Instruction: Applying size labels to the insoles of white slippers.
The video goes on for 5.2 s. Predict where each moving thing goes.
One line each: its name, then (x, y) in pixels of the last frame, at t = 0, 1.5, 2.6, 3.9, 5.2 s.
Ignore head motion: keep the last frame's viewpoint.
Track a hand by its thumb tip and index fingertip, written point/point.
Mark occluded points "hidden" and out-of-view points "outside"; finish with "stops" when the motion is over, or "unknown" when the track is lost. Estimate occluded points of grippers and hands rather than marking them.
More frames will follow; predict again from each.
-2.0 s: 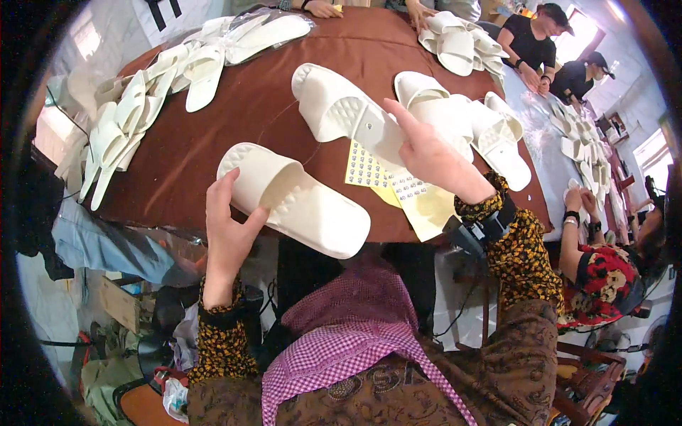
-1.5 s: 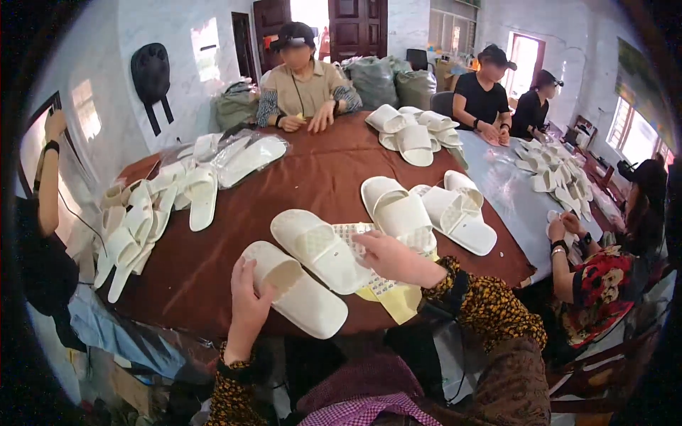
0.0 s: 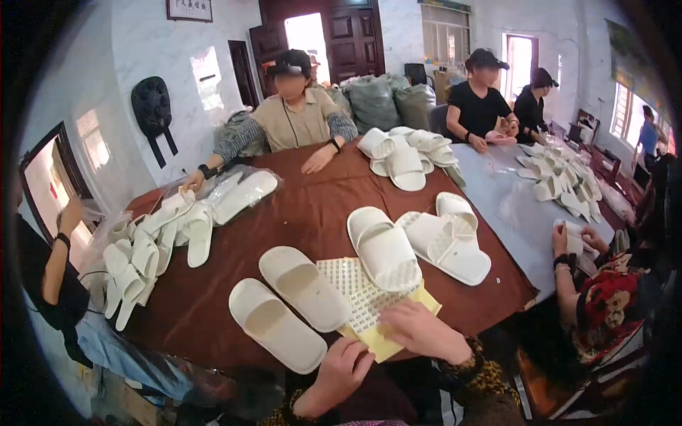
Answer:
yellow sheet of size labels: (386, 319) (381, 327) (405, 303) (378, 331) (378, 333)
left hand: (370, 356)/(366, 347) (366, 336)/(378, 333) (400, 313)/(408, 319) (368, 342)/(378, 335) (368, 345)/(377, 336)
right hand: (391, 334)/(382, 319) (382, 320)/(376, 314) (401, 303)/(394, 301) (385, 323)/(378, 319) (388, 325)/(377, 321)

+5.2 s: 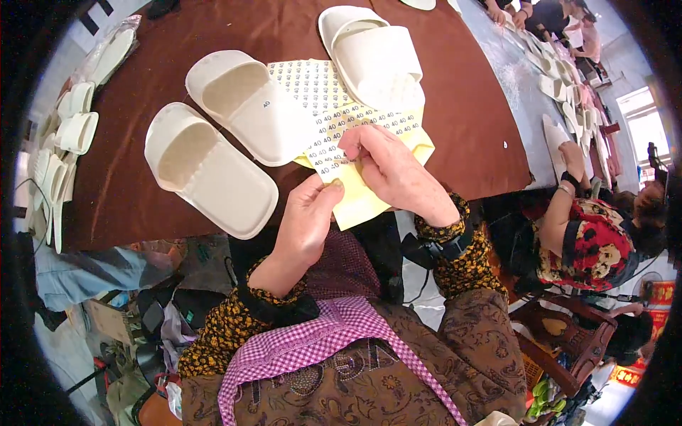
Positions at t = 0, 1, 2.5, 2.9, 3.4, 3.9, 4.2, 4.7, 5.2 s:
white slipper: (211, 171) (211, 171) (176, 163) stops
yellow sheet of size labels: (357, 168) (363, 169) (394, 135) stops
small size label: (347, 160) (369, 150) (198, 171) (198, 171) (197, 171) (197, 174) (197, 174) hidden hidden
left hand: (338, 184)/(350, 170) (340, 182)/(350, 165) (201, 201)/(185, 187) (202, 201)/(191, 176) (202, 200)/(193, 173) (201, 202)/(196, 177) (202, 203)/(196, 180) (202, 201)/(193, 184) (194, 215)/(191, 214)
right hand: (369, 157)/(355, 149) (382, 155)/(367, 130) (208, 152)/(193, 153) (204, 155)/(191, 153) (200, 158)/(189, 156) (208, 156)/(193, 157) (209, 156)/(194, 157) (213, 168)/(200, 169) (227, 170)/(201, 167)

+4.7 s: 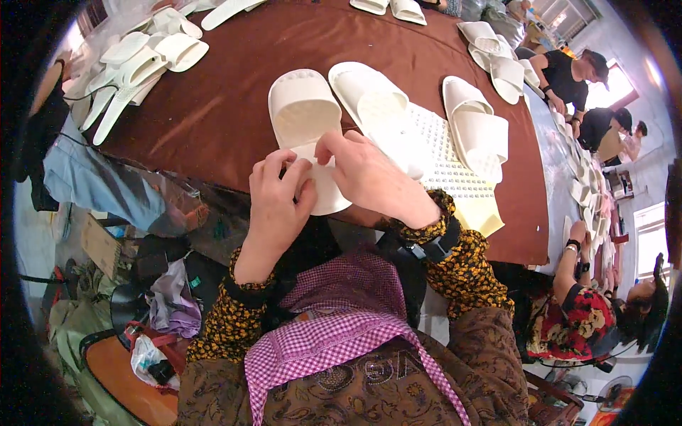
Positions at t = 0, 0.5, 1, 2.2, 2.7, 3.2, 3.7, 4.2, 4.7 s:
white slipper: (308, 136) (312, 137) (314, 136) (314, 149) (314, 144) (327, 148) (325, 149) (321, 151) (374, 114)
white slipper: (375, 110) (375, 110) (375, 110) (366, 118) (384, 127) (393, 151) (391, 149) (383, 127) (448, 97)
small size label: hidden hidden hidden (318, 193) (318, 167) (337, 167) (329, 169) (326, 168) hidden
left hand: (305, 184)/(307, 165) (288, 192)/(284, 190) (292, 187)/(304, 200) (302, 205)/(308, 201) (309, 213)/(318, 208) (332, 212)/(339, 211) (318, 207)/(325, 214) (292, 203)/(294, 211) (283, 182)/(286, 186)
right hand: (341, 161)/(328, 155) (352, 168)/(330, 153) (376, 157)/(368, 148) (378, 87)/(380, 86) (403, 97)/(404, 85) (418, 118)/(410, 99) (390, 148)/(386, 132) (341, 160)/(348, 140) (396, 126)/(396, 104)

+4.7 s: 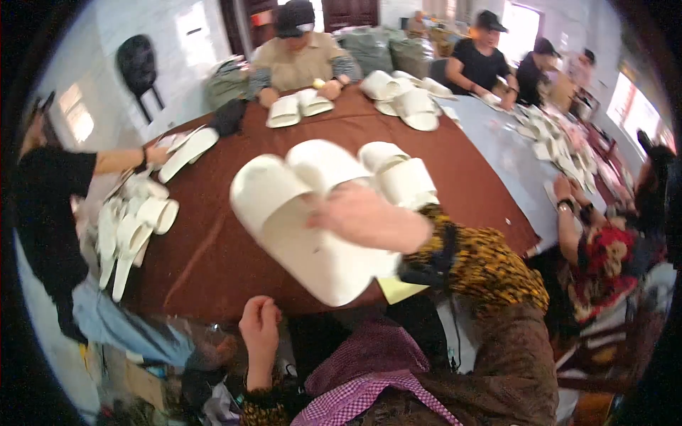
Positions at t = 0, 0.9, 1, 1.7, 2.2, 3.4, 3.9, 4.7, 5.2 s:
white slipper: (296, 229) (433, 150) (434, 160) (432, 165) stops
white slipper: (339, 186) (467, 163) (466, 172) stops
white slipper: (128, 250) (128, 250) (128, 250) (128, 250) (134, 248) (291, 251) (297, 256) stops
white slipper: (156, 215) (156, 215) (156, 215) (156, 215) (156, 215) (274, 205) (269, 210) stops
left hand: (264, 301)/(269, 302) (269, 260)/(267, 260) (269, 261)/(267, 260) (181, 246)/(182, 241) (150, 235)/(150, 232) (317, 278)/(312, 257) (269, 288)/(274, 272) (329, 322)/(338, 317) (240, 225)/(239, 218)
right hand: (314, 231)/(307, 214) (460, 145)/(462, 141) (457, 154)/(457, 149) (428, 228)/(421, 220) (452, 244)/(446, 235) (530, 19)/(525, 19) (354, 219)/(340, 217) (309, 367)/(275, 344) (346, 317)/(329, 296)

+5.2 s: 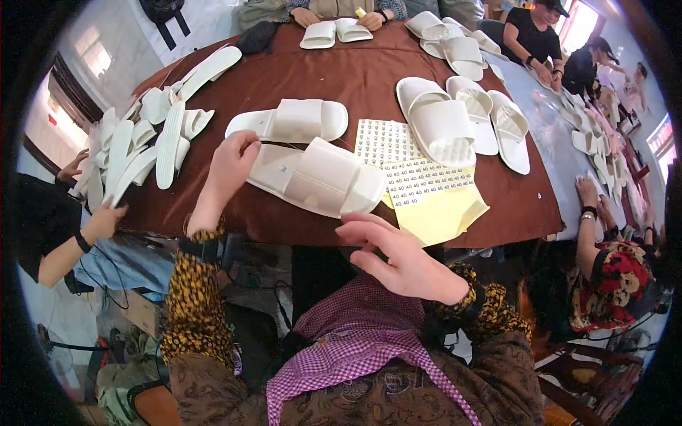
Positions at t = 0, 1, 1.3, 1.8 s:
white slipper: (314, 178) (346, 196) (362, 196) (358, 194)
white slipper: (288, 121) (281, 157) (284, 173) (284, 178)
left hand: (254, 141)/(255, 133) (272, 151)/(278, 148) (291, 190)/(289, 166) (349, 225)/(350, 212)
right hand: (357, 257)/(343, 230) (360, 136)/(358, 122) (363, 144)/(357, 132) (375, 209)/(367, 198)

